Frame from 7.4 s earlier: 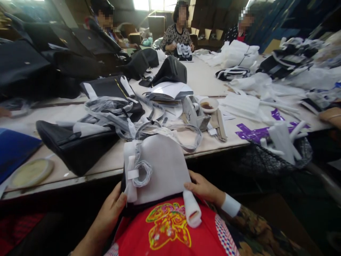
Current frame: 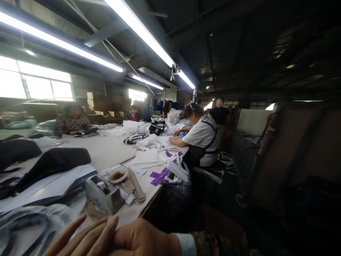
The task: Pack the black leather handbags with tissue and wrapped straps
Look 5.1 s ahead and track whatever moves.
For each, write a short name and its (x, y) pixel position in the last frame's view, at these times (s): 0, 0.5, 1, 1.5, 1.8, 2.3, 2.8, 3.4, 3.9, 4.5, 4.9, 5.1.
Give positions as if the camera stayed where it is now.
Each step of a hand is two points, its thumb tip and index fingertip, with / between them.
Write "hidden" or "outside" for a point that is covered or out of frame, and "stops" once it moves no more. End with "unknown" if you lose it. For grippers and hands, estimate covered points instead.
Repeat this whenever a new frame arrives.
plastic-wrapped black strap: hidden (75, 253) (78, 241) (38, 204) (77, 193) (67, 236) (107, 197) (40, 232) (6, 248) outside outside outside

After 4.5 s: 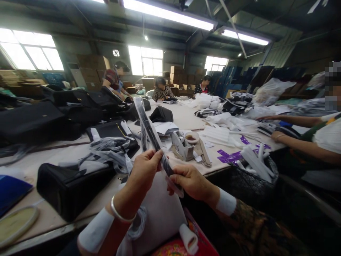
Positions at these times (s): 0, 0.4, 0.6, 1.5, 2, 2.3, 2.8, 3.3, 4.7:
plastic-wrapped black strap: (156, 142) (153, 138) (146, 137) (162, 145) (173, 146) (146, 156) (155, 153) (156, 159) (157, 166)
left hand: (165, 151)/(165, 156) (165, 157)/(165, 163) (162, 159)/(163, 161) (164, 174)/(162, 184) (164, 179)/(166, 188) (163, 180)/(161, 191) (161, 182)/(155, 189) (162, 188)/(161, 194) (162, 195)/(166, 201)
right hand: (169, 178)/(170, 186) (171, 174)/(170, 178) (175, 162)/(171, 177) (166, 174)/(163, 173) (161, 177)/(165, 185) (160, 183)/(169, 192) (160, 192)/(161, 195) (156, 186)/(161, 191) (162, 184)/(166, 192)

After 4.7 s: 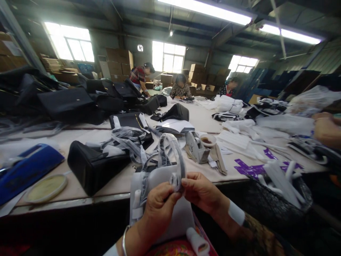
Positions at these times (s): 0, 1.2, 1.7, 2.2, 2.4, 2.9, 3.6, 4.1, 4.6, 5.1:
black handbag covered in white foam sheet: (161, 205) (161, 205) (161, 205) (161, 205) (161, 205) (161, 205) (161, 205) (161, 205) (161, 205) (152, 201)
plastic-wrapped black strap: (176, 162) (168, 172) (167, 179) (168, 179) (168, 179) (170, 186) (169, 188) (173, 180) (173, 183) (166, 182)
rolled white foam piece: (197, 242) (197, 242) (197, 242) (197, 242) (197, 242) (197, 242) (197, 242) (189, 214) (189, 221) (177, 210)
left hand: (179, 193)/(182, 200) (175, 189)/(171, 194) (171, 190)/(170, 196) (176, 194)/(175, 198) (173, 186)/(177, 192) (175, 189)/(174, 201) (172, 194)/(171, 209) (181, 190)/(178, 200) (179, 192)/(177, 202) (171, 199)/(175, 202)
right hand: (182, 182)/(183, 190) (172, 201)/(171, 201) (169, 197)/(171, 202) (173, 180)/(178, 189) (170, 192)/(175, 199) (179, 172)/(170, 170) (172, 164)/(173, 166) (198, 240)/(195, 229) (191, 232)/(192, 238) (177, 215)/(177, 225)

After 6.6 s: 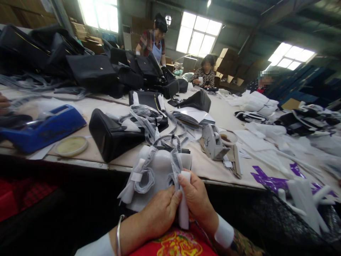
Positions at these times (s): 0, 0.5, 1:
rolled white foam piece: (184, 197) (191, 194) (205, 187)
left hand: (183, 191)/(189, 195) (189, 200)/(189, 188) (185, 192)/(184, 198)
right hand: (180, 175)/(177, 172) (188, 171)/(181, 177) (177, 181)/(176, 169)

